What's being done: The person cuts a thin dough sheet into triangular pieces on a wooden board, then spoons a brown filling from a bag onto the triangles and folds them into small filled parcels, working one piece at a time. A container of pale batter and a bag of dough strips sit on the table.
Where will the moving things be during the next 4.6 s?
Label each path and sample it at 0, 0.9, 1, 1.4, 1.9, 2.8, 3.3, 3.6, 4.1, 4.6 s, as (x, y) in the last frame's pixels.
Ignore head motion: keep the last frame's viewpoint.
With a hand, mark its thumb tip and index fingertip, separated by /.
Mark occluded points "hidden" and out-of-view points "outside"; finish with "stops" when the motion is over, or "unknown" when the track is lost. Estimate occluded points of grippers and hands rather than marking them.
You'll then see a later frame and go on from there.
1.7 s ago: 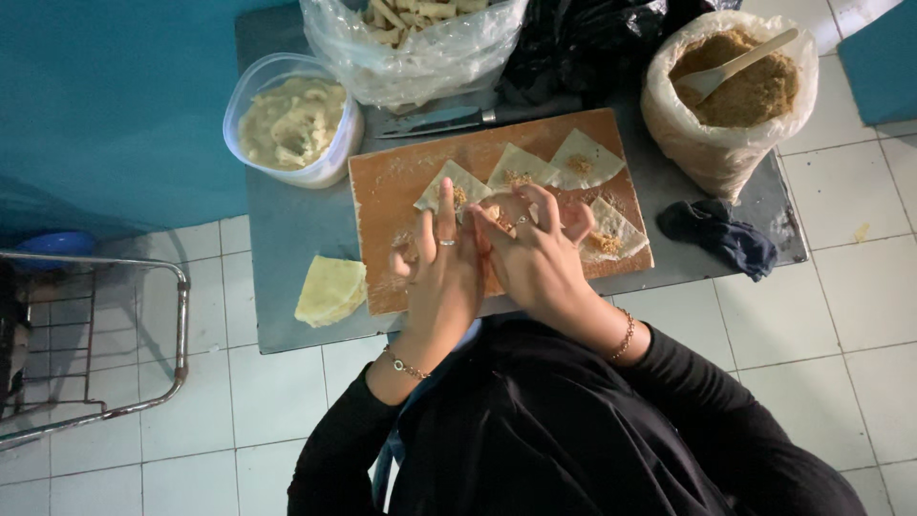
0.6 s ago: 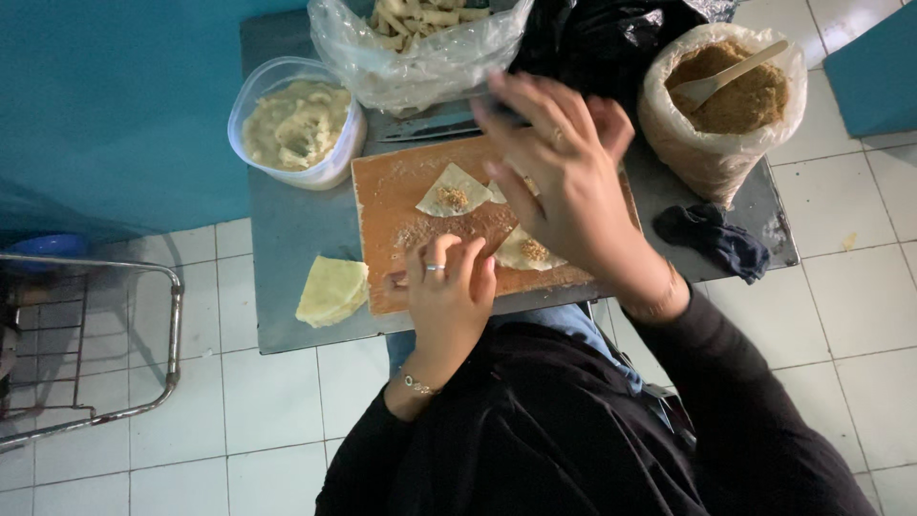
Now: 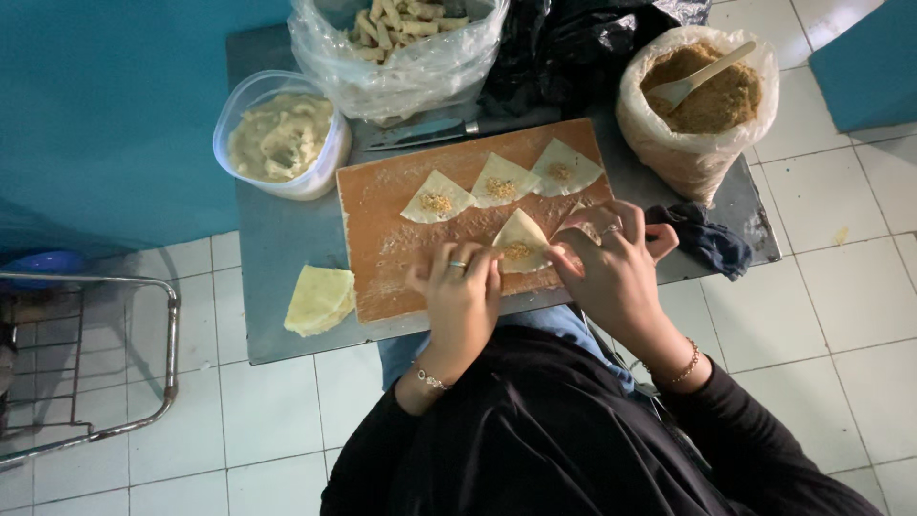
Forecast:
filled triangular dough wrapper: (520, 244) (520, 244) (520, 244) (515, 233) (515, 232) (513, 227) (513, 225) (515, 232) (519, 244) (524, 257)
left hand: (497, 266)/(498, 256) (516, 280)/(514, 256) (515, 274)/(506, 261) (517, 252)/(508, 248) (512, 264)/(509, 247) (510, 252)/(507, 240) (505, 257)/(505, 228) (512, 248)/(501, 207) (507, 236)/(505, 186) (443, 262)/(442, 219)
right hand: (551, 254)/(558, 241) (533, 280)/(535, 220) (535, 282)/(536, 219) (534, 256)/(534, 245) (525, 272)/(519, 248) (527, 254)/(523, 237) (528, 249)/(516, 232) (529, 254)/(515, 221) (529, 229)/(516, 206) (536, 258)/(528, 244)

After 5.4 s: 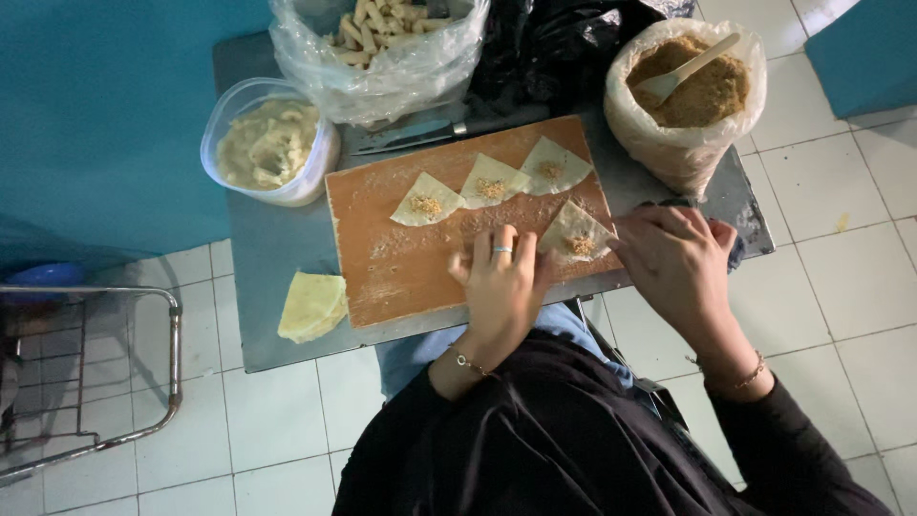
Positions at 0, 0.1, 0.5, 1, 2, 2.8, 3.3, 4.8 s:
filled triangular dough wrapper: (576, 236) (577, 237) (578, 234) (575, 229) (568, 225) (567, 221) (567, 220) hidden
left hand: (552, 251)/(530, 239) (552, 253)/(536, 244) (557, 253)/(567, 230) (577, 250)/(584, 223) (571, 257)/(565, 244) (551, 251)/(556, 240) (555, 252)/(554, 237) (544, 249)/(553, 194)
right hand: (613, 247)/(618, 224) (612, 249)/(616, 231) (606, 245)/(616, 234) (592, 250)/(604, 221) (587, 247)/(590, 231) (578, 252)/(577, 239) (584, 246)/(575, 238) (584, 249)/(565, 213)

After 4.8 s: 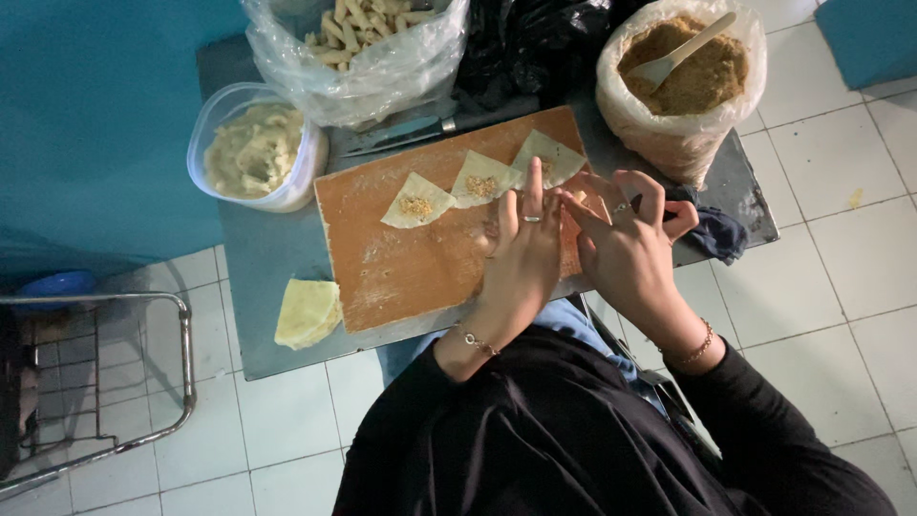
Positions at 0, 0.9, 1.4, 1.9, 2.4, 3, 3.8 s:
filled triangular dough wrapper: (415, 204) (415, 204) (427, 195) (430, 194) (437, 194) (437, 198) (433, 192)
left hand: (545, 240)/(553, 184) (368, 237)/(364, 212) (401, 211)/(384, 210) (402, 208)/(407, 194) (427, 196)/(433, 169) (429, 212)/(434, 179) (421, 213)/(431, 199)
right hand: (585, 239)/(565, 203) (544, 246)/(536, 238) (448, 188)/(451, 169) (460, 194)/(461, 185) (459, 201)/(454, 171) (455, 207)/(435, 167) (446, 223)/(433, 165)

